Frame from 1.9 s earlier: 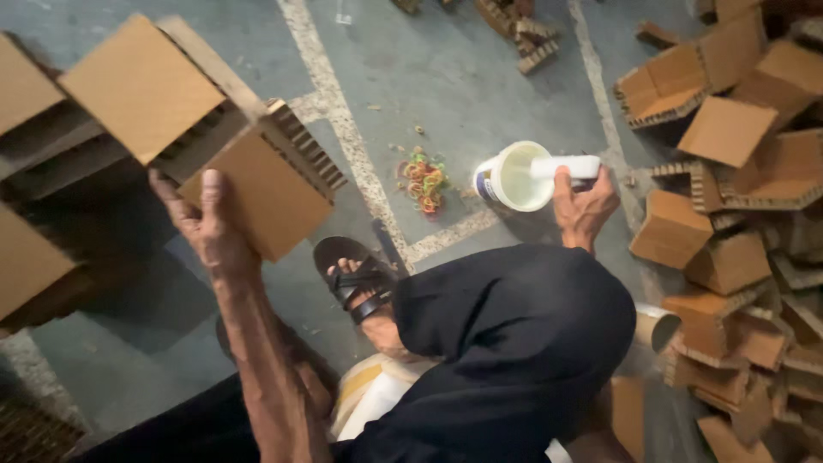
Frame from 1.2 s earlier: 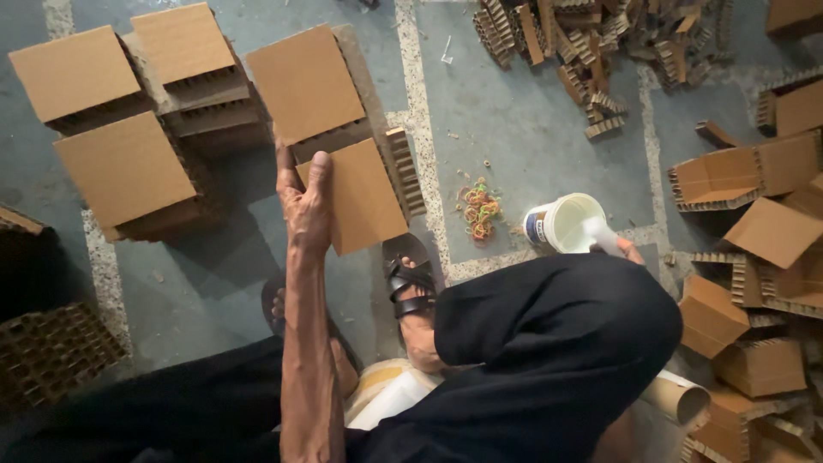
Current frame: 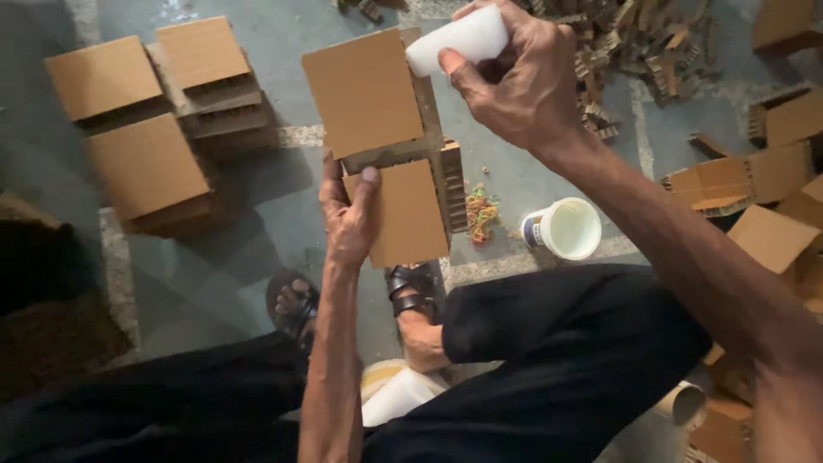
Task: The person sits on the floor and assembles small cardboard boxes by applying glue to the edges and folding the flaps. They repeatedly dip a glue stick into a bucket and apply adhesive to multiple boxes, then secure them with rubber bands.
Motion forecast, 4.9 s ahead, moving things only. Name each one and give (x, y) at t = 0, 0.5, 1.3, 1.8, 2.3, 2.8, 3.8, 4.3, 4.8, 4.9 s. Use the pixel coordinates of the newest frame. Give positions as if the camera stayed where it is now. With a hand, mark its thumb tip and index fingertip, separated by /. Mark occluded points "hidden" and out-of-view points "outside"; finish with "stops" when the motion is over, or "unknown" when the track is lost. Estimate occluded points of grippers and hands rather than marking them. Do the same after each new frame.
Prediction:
three-flap honeycomb cardboard piece: (383, 152) (382, 156) (411, 186) (407, 206) (414, 208) (413, 216) (406, 213) (414, 219) (391, 201) (388, 198)
long white foam glue applicator: (457, 41) (467, 119) (509, 91) (510, 106) (514, 115) (524, 132) (481, 245) (518, 172) (464, 298) (465, 297)
left hand: (372, 170)/(355, 134) (368, 178)/(355, 141) (386, 199)/(382, 155) (381, 214)/(379, 174) (390, 217)/(383, 171) (390, 223)/(387, 177) (381, 219)/(382, 179) (391, 223)/(394, 179) (367, 209)/(365, 169) (363, 206)/(363, 169)
right hand: (454, 59)/(461, 32) (463, 125)/(473, 110) (505, 105)/(511, 87) (508, 113)/(507, 106) (512, 120)/(519, 112) (516, 141)/(516, 137) (479, 249)/(486, 233) (514, 176)/(520, 165) (463, 302)/(470, 291) (465, 304)/(469, 291)

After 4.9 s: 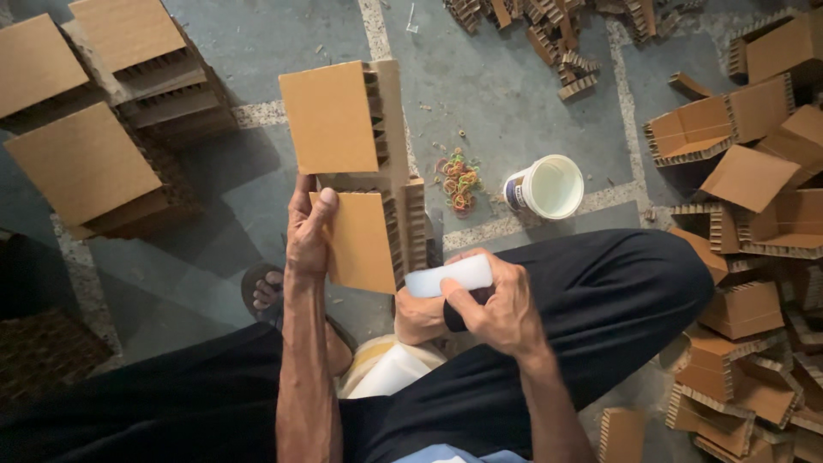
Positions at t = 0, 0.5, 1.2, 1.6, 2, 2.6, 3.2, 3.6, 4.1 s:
three-flap honeycomb cardboard piece: (356, 180) (359, 187) (329, 162) (320, 165) (330, 173) (367, 168) (369, 166) (352, 140) (344, 129)
long white foam glue applicator: (449, 275) (448, 176) (490, 252) (430, 234) (503, 212) (610, 199) (805, 170) (597, 219) (571, 188)
white plastic glue bucket: (547, 188) (547, 188) (547, 188) (547, 188) (547, 188) (547, 188) (547, 188) (552, 178) (533, 168)
left hand: (330, 192)/(325, 153) (329, 197)/(327, 158) (289, 183)/(305, 154) (269, 194)/(291, 162) (268, 198)/(290, 165) (345, 198)/(346, 174) (332, 191)/(340, 172) (320, 169)/(323, 149) (313, 159)/(317, 137)
right hand: (449, 283)/(452, 268) (444, 180)/(449, 169) (483, 261)/(488, 243) (440, 239)/(435, 223) (496, 230)/(494, 215) (622, 208)/(612, 189) outside/(807, 217) (605, 229)/(591, 214) (577, 199)/(558, 182)

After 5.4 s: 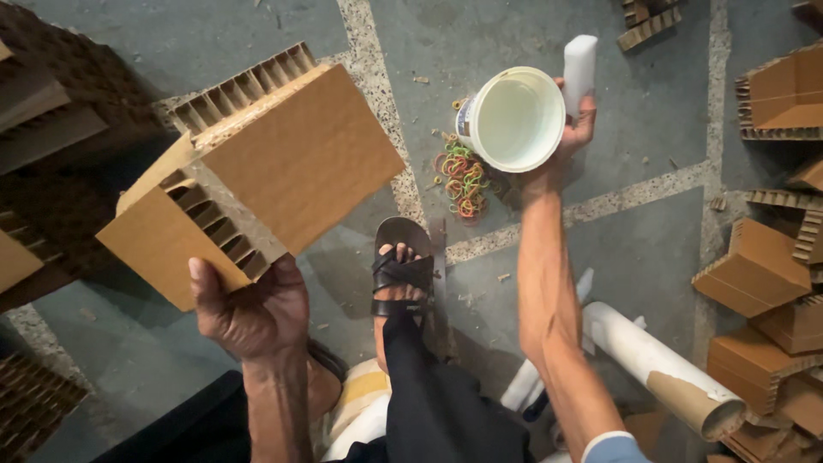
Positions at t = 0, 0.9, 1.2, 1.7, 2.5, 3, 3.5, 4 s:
three-flap honeycomb cardboard piece: (244, 180) (275, 219) (277, 219) (281, 213) (222, 276) (155, 364) (140, 382) (156, 372)
long white foam glue applicator: (579, 75) (509, 134) (560, 120) (535, 160) (216, 446) outside outside outside
white plastic glue bucket: (512, 120) (497, 149) stops
left hand: (190, 267)/(207, 219) (213, 288)/(235, 232) (204, 291)/(234, 230) (226, 274)/(249, 226) (232, 347)/(277, 302) (168, 440)/(201, 374) (141, 454)/(164, 380) (146, 448)/(175, 356)
right hand: (589, 94)/(554, 85) (498, 129)/(514, 113) (563, 124)/(569, 115) (552, 140)/(549, 152) outside/(185, 385) outside outside outside

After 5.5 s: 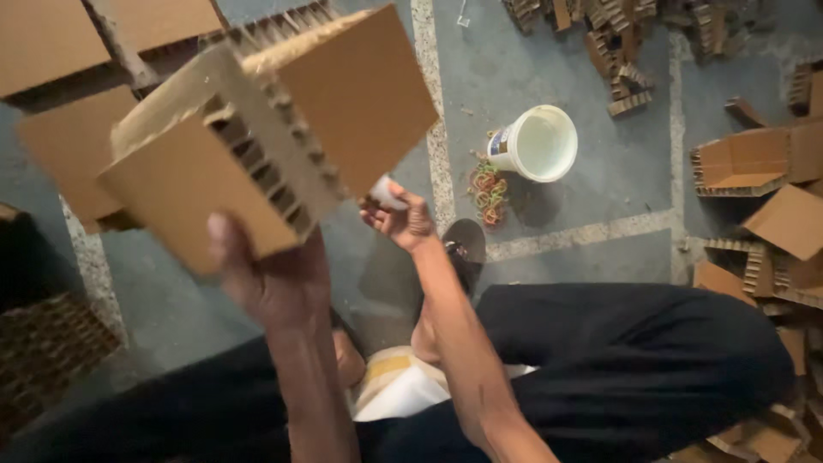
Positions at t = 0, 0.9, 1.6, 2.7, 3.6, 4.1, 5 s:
three-flap honeycomb cardboard piece: (264, 135) (358, 174) (348, 174) (367, 150) (363, 148) (356, 150) (378, 173)
long white foam glue applicator: (388, 194) (553, 141) (565, 119) (391, 190) (395, 196) (375, 157) (548, 131)
left hand: (213, 229)/(226, 174) (326, 216)/(324, 196) (323, 221)/(281, 231) (345, 203)/(331, 213) (346, 204)/(332, 215) (345, 204)/(332, 213) (349, 230)/(323, 225)
right hand: (393, 182)/(370, 184) (554, 132)/(569, 132) (562, 117)/(575, 118) (385, 191)/(393, 179) (384, 198)/(397, 196) (365, 159)/(376, 150) (539, 132)/(555, 125)

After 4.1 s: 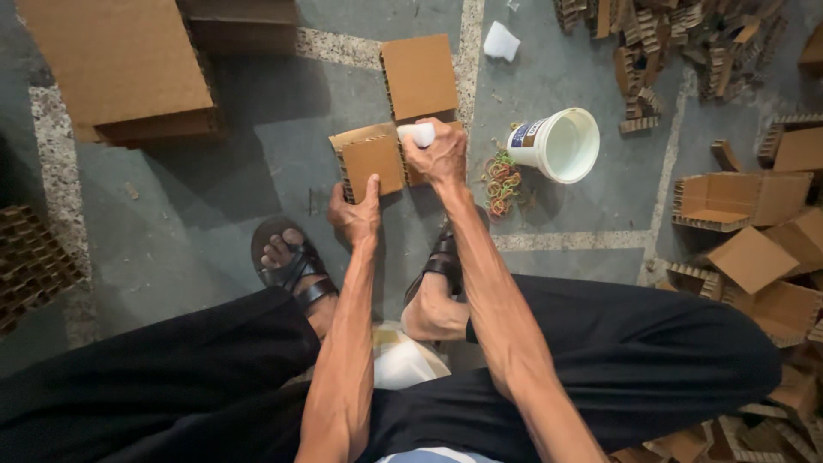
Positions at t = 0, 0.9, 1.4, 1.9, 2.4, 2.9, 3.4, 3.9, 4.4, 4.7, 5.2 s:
three-flap honeycomb cardboard piece: (396, 122) (405, 152) (409, 151) (403, 151) (398, 148) (393, 150) (395, 147) (397, 164) (394, 150) stops
long white foam glue applicator: (415, 134) (579, 143) (602, 139) (515, 131) (414, 139) (407, 67) (410, 100) (453, 119) (420, 141) (432, 166) (442, 192)
left hand: (375, 176)/(356, 183) (365, 204)/(336, 194) (369, 202)/(338, 191) (369, 202)/(348, 193) (372, 200)/(343, 190) (374, 200)/(344, 193) (373, 197)/(344, 191) (347, 166)/(332, 139) (348, 124)/(344, 93) stops
right hand: (406, 133)/(417, 126) (572, 142)/(586, 138) (598, 136)/(599, 141) (516, 130)/(513, 138) (405, 138)/(417, 129) (401, 69)/(408, 64) (400, 106)/(404, 104) (442, 125)/(451, 120) (412, 146)/(419, 136) (424, 169)/(436, 168) (434, 192)/(440, 188)

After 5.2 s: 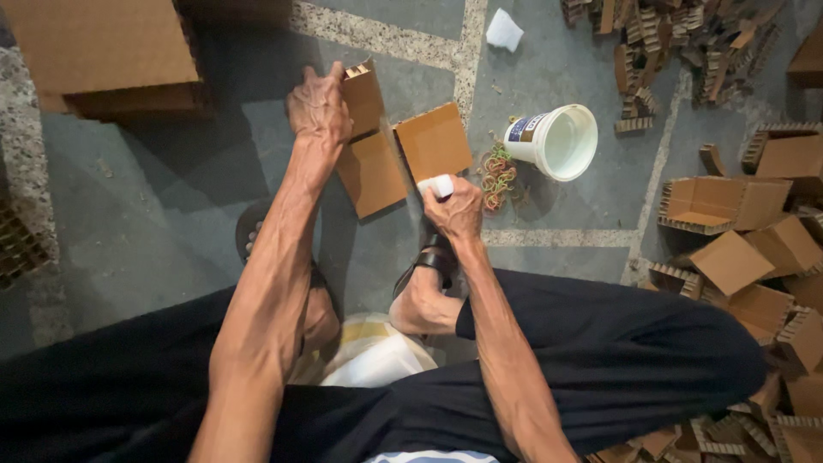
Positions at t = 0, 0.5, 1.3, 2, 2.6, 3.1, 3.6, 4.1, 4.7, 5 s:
three-flap honeycomb cardboard piece: (390, 139) (387, 138) (392, 138) (423, 72) outside outside stops
long white foam glue applicator: (436, 186) (415, 126) (424, 154) (536, 163) (590, 157) (581, 157) (590, 140) (573, 138) (577, 142) (524, 105)
three-flap honeycomb cardboard piece: (103, 31) (103, 31) (103, 31) (103, 31) (103, 31) (103, 31) outside outside (361, 87) (364, 66)
left hand: (340, 113)/(336, 79) (343, 115)/(339, 77) (342, 112)/(338, 76) (360, 75)/(353, 40) outside unknown
right hand: (428, 187)/(434, 183) (411, 131)/(418, 121) (419, 155)/(427, 146) (526, 161)/(527, 155) (580, 151)/(579, 144) (572, 153)/(589, 155) (584, 140)/(598, 143) (569, 139)/(580, 135) (588, 133)/(576, 137) (534, 105)/(531, 97)

